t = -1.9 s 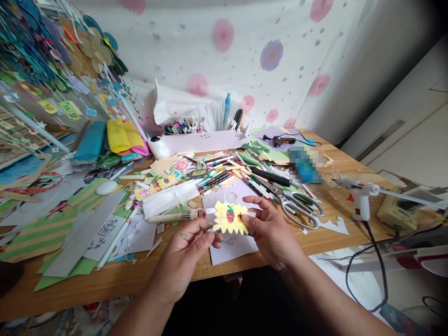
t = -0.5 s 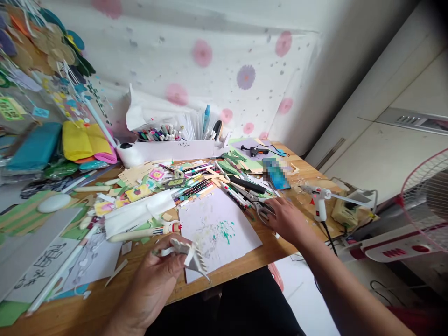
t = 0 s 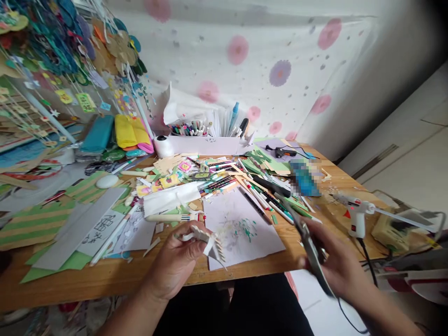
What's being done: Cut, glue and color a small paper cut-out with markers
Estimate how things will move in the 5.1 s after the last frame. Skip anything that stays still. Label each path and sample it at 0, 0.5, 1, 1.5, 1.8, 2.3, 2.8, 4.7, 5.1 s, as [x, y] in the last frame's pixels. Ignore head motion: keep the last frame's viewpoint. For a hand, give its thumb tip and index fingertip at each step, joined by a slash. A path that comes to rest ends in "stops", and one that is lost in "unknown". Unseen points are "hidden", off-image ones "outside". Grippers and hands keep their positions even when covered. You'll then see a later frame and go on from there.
yellow strawberry paper cut-out: [212, 245] [208, 262] [207, 264] [208, 260] [210, 258] [202, 240] [221, 263] [244, 212] [225, 184]
large silver scissors: [309, 248] [275, 277] [272, 277] [270, 274] [266, 274] [281, 208] hidden [285, 214] [285, 214]
left hand: [206, 242]/[207, 238] [203, 255]/[201, 247] [203, 253]/[202, 250] [204, 251]/[202, 247] [206, 250]/[205, 247] [205, 239]/[208, 236] [210, 263]/[218, 276] [202, 199]/[198, 227] [220, 185]/[220, 183]
right hand: [293, 251]/[293, 219] [277, 313]/[267, 255] [271, 306]/[262, 252] [268, 290]/[259, 253] [259, 294]/[260, 255] [287, 218]/[291, 204] [275, 225]/[272, 215] [251, 209]/[255, 195] [229, 182]/[237, 170]

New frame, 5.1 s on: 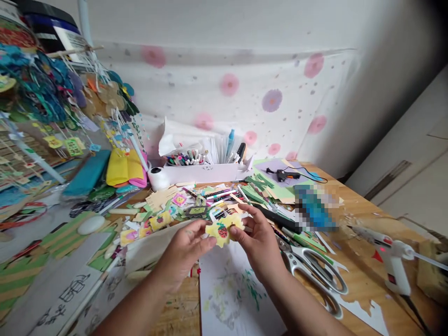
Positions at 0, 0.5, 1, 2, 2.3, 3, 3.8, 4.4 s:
yellow strawberry paper cut-out: [223, 230] [218, 234] [219, 237] [222, 253] [224, 258] [253, 245] [256, 281] [250, 275]
left hand: [216, 234]/[217, 226] [212, 235]/[201, 248] [214, 234]/[206, 244] [216, 243]/[208, 251] [218, 247]/[210, 256] [195, 226]/[194, 230] [202, 222]/[202, 215] [213, 230]/[210, 224]
right hand: [228, 229]/[237, 210] [226, 227]/[233, 211] [227, 232]/[233, 213] [226, 238]/[230, 225] [229, 236]/[231, 232] [252, 229]/[257, 232] [255, 252]/[258, 242] [250, 249]/[252, 246]

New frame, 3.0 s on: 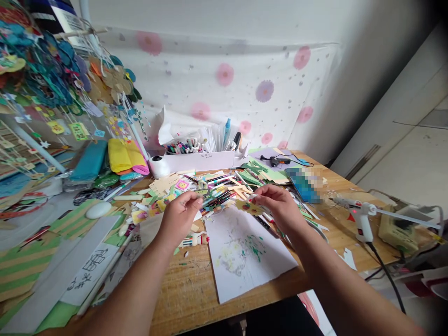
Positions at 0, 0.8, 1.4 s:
yellow strawberry paper cut-out: [253, 208] [255, 244] [250, 240]
left hand: [202, 198]/[201, 203] [208, 197]/[206, 193] [217, 203]/[214, 200]
right hand: [253, 196]/[256, 199] [254, 220]/[256, 213] [250, 219]/[251, 217]

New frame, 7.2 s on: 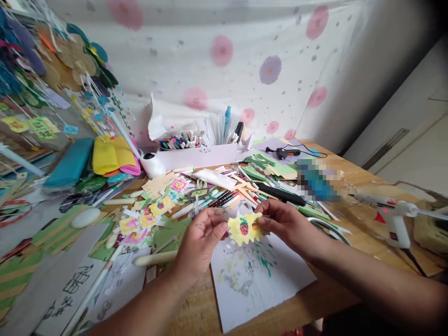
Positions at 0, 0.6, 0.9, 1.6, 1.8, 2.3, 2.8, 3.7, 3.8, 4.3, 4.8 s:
yellow strawberry paper cut-out: [245, 229] [243, 227] [243, 228] [242, 251] [236, 246] [243, 255] [243, 264] [238, 264] [238, 264] [242, 269] [237, 242]
large silver scissors: [318, 225] [318, 225] [318, 225] [318, 225] [302, 231] [328, 237] [301, 291] [284, 284] [285, 284] [285, 283] [305, 220]
right hand: [253, 217]/[257, 219] [260, 224]/[255, 209] [265, 219]/[259, 215] [273, 218]/[270, 221] [306, 227]/[302, 226] [327, 241]/[313, 215] [303, 328]/[280, 269] [305, 330]/[271, 272] [311, 328]/[273, 273] [308, 328]/[275, 266] [300, 233]/[294, 219]

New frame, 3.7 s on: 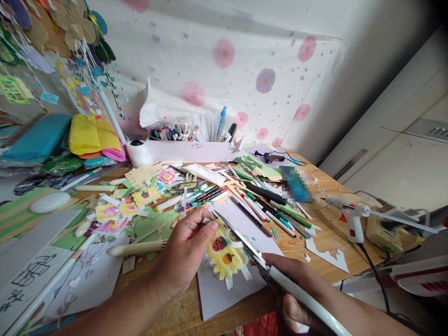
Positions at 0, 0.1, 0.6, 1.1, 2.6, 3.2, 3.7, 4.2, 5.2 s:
yellow strawberry paper cut-out: [224, 252] [224, 252] [227, 257] [224, 232] [247, 259] [236, 249] [240, 258] [240, 242] [240, 242]
large silver scissors: [266, 268] [266, 268] [267, 269] [287, 216] [287, 210] stops
left hand: [221, 222]/[217, 230] [220, 221]/[217, 231] [223, 225]/[216, 236] [218, 214]/[212, 221] [232, 260]/[227, 257] [226, 247]/[226, 254] [234, 245]/[226, 255] [260, 273]/[266, 277] [262, 269]/[245, 247]
right hand: [283, 306]/[253, 262] [287, 304]/[255, 264] [285, 306]/[257, 257] [282, 227]/[277, 215] [236, 229]/[239, 225] [242, 231]/[247, 241] [238, 249]/[238, 234] [254, 218]/[249, 219] unknown

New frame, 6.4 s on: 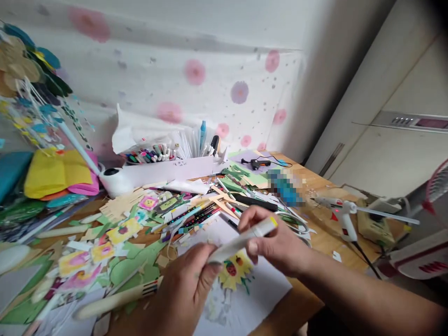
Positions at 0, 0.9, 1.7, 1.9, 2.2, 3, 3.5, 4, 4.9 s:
white marker with yellow end: [242, 241] [254, 227] [245, 228] [245, 227] [244, 229] [246, 229] [245, 226] [256, 217] [254, 221]
white marker cap: [210, 260] [256, 322] [257, 324] [255, 322] [255, 322] [253, 320] [251, 316] [250, 317] [227, 272]
left hand: [220, 261]/[222, 253] [250, 322]/[237, 316] [236, 319]/[232, 320] [238, 318]/[233, 320] [237, 315]/[234, 318] [238, 315]/[235, 316] [235, 311]/[232, 316] [232, 310]/[231, 316] [221, 272]/[224, 268]
right hand: [245, 252]/[241, 235] [228, 241]/[236, 243] [221, 238]/[234, 241] [221, 237]/[233, 239] [221, 239]/[234, 240] [224, 237]/[237, 240] [220, 236]/[233, 236] [232, 226]/[242, 229] [232, 230]/[242, 231]

